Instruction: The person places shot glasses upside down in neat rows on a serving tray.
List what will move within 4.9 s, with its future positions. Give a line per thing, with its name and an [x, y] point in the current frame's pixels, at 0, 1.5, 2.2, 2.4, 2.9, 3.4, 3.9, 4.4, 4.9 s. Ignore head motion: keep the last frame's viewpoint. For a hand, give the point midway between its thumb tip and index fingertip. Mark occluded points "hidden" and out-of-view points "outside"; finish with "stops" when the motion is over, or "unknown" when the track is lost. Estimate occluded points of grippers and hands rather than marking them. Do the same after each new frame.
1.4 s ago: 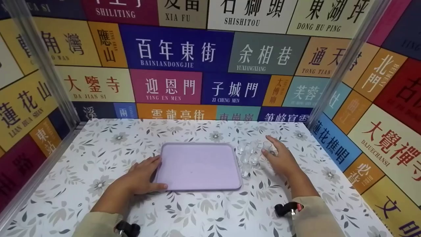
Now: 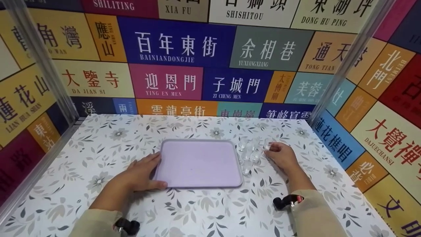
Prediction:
clear shot glass: [268, 147] [259, 131] [226, 134] [218, 137] [199, 141] [179, 148] [166, 158] [164, 161] [165, 163]
right hand: [270, 145] [263, 132] [235, 131] [226, 132] [203, 138] [183, 142] [169, 151] [166, 156] [174, 150]

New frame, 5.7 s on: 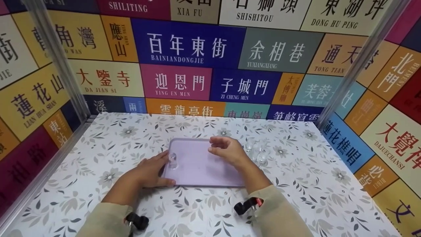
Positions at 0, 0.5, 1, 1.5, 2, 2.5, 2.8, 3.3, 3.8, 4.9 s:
clear shot glass: [254, 168] [254, 168] [254, 168] [254, 168] [254, 168] [255, 167] [255, 166] [251, 154] [236, 145] [195, 141]
right hand: [214, 141] [230, 142] [250, 144] [258, 153] [256, 162] [255, 169] [256, 168] [254, 152] [238, 142] [196, 136]

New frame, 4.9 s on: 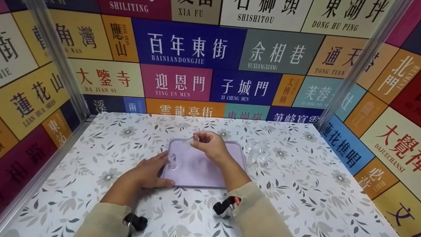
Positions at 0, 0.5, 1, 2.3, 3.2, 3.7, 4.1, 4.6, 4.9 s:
clear shot glass: [195, 142] [188, 150] [185, 160] stops
right hand: [196, 137] [189, 144] [187, 153] [212, 141] [253, 137] [268, 139] [271, 143] [266, 153] [265, 155]

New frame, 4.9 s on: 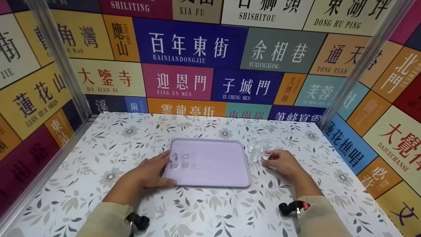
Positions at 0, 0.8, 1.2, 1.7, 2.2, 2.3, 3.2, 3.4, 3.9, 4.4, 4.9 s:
clear shot glass: [265, 156] [269, 147] [258, 144] [244, 142] [226, 142] [224, 143] [199, 149] [198, 154] [197, 160] stops
right hand: [266, 154] [270, 146] [262, 141] [245, 137] [228, 138] [226, 138] [201, 144] [200, 149] [199, 155] [209, 144] [227, 138]

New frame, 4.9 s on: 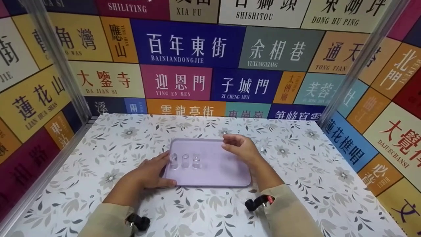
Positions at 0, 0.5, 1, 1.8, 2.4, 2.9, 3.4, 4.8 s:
clear shot glass: [253, 156] [253, 156] [253, 156] [253, 156] [254, 156] [255, 152] [252, 143] [228, 142]
right hand: [227, 138] [245, 136] [260, 138] [260, 146] [258, 154] [258, 151] [255, 144] [231, 137]

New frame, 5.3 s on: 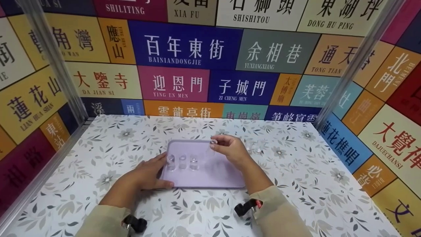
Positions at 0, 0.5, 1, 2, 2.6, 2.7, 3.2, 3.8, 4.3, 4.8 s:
clear shot glass: [213, 145] [208, 155] [205, 162] stops
right hand: [215, 139] [210, 149] [207, 155] [222, 148] [235, 148] [238, 147] [258, 144] [268, 138] [267, 139] [263, 145]

